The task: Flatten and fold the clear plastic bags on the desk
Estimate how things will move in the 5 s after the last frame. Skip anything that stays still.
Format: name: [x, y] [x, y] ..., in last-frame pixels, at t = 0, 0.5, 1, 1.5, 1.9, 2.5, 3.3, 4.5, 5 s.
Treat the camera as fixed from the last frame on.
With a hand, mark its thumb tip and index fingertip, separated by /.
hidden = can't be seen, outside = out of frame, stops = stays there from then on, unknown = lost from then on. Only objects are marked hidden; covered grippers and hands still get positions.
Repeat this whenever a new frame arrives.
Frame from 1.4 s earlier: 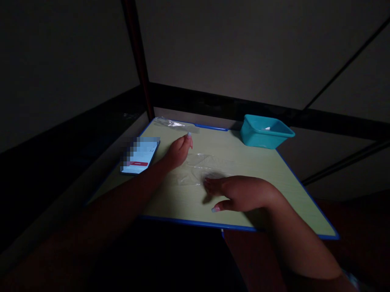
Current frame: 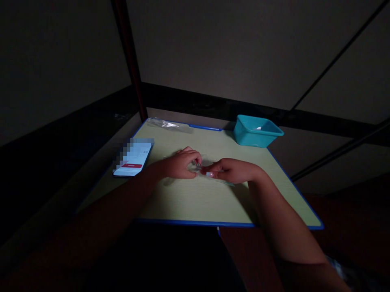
left hand: [193, 173]/[200, 166] [188, 164]/[197, 163] [192, 162]/[192, 163] [193, 158]/[191, 160] [192, 160]/[190, 162] [190, 160]/[188, 162] [185, 159]/[182, 160] [184, 152]/[178, 156] [178, 158]/[176, 158]
right hand: [208, 177]/[214, 185] [207, 164]/[209, 173] [213, 167]/[208, 162] [224, 164]/[221, 166] [225, 169]/[222, 171] [220, 162]/[218, 166] [218, 160]/[220, 162] [218, 158]/[221, 160] [221, 160]/[221, 161]

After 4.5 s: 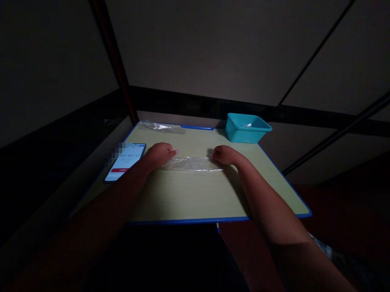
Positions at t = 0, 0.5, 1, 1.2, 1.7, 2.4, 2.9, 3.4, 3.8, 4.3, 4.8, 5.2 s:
left hand: [177, 153]/[171, 158] [171, 159]/[169, 159] [172, 154]/[171, 156] [172, 152]/[172, 154] [173, 151]/[174, 153] [174, 151]/[174, 153] [187, 150]/[187, 141] [205, 176]/[200, 156] unknown
right hand: [211, 157]/[215, 159] [214, 158]/[214, 159] [214, 157]/[214, 158] [215, 157]/[215, 158] [214, 156]/[216, 155] [194, 171]/[190, 154] [192, 173]/[191, 153] [195, 175]/[192, 154] [197, 175]/[193, 154] [198, 172]/[198, 148] [215, 156]/[215, 155] [213, 160]/[215, 159]

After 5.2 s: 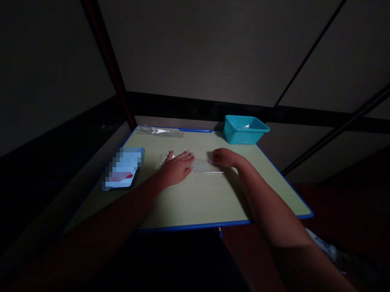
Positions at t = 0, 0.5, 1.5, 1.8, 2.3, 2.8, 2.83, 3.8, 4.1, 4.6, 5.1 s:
left hand: [192, 168]/[198, 159] [198, 177]/[205, 171] [200, 179]/[205, 169] [198, 170]/[199, 158] [198, 176]/[199, 165] [196, 175]/[200, 165] [196, 175]/[200, 165] [195, 177]/[200, 170] [195, 177]/[200, 169] [195, 177]/[196, 175] [191, 168]/[195, 158]
right hand: [212, 162]/[214, 162] [214, 161]/[215, 162] [212, 153]/[215, 152] [204, 161]/[207, 152] [198, 166]/[195, 152] [204, 164]/[199, 151] [204, 164]/[199, 151] [212, 163]/[214, 146] [216, 155]/[224, 138] [191, 169]/[192, 156] [211, 151]/[213, 147]

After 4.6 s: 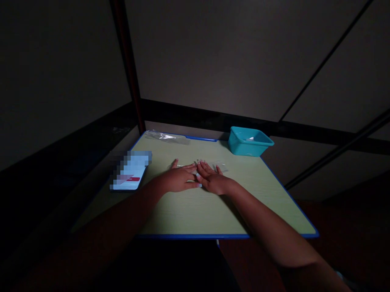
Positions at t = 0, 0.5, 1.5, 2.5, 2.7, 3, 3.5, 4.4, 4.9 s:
left hand: [199, 185]/[200, 183] [196, 176]/[200, 166] [189, 169]/[190, 166] [187, 167]/[187, 162] [191, 170]/[193, 162] [192, 174]/[195, 164] [190, 173]/[193, 161] [182, 175]/[180, 174] [177, 170]/[172, 169]
right hand: [195, 177]/[197, 163] [216, 160]/[217, 156] [219, 162]/[221, 161] [215, 158]/[217, 153] [202, 166]/[202, 154] [200, 172]/[202, 159] [202, 172]/[203, 159] unknown

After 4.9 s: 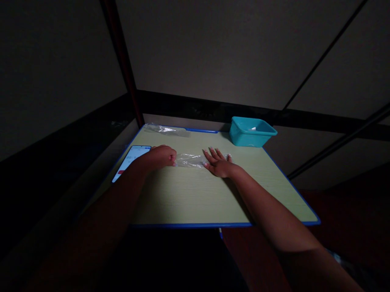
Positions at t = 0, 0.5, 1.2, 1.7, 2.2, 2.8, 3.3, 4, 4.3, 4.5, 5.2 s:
left hand: [177, 162]/[172, 161] [214, 186]/[214, 163] [203, 177]/[189, 159] [211, 179]/[208, 160] [203, 180]/[190, 163] [208, 172]/[205, 157] [198, 164]/[184, 152] [202, 172]/[201, 161] [201, 173]/[203, 163] stops

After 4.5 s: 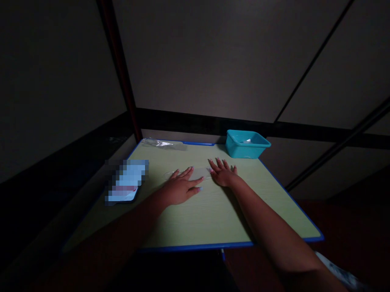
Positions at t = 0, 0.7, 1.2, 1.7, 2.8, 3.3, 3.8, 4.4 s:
right hand: [209, 169]/[210, 160] [202, 172]/[202, 160] [220, 168]/[221, 158] [207, 173]/[205, 161] [204, 172]/[205, 162] [210, 165]/[213, 155] [210, 171]/[208, 161] [201, 170]/[200, 159]

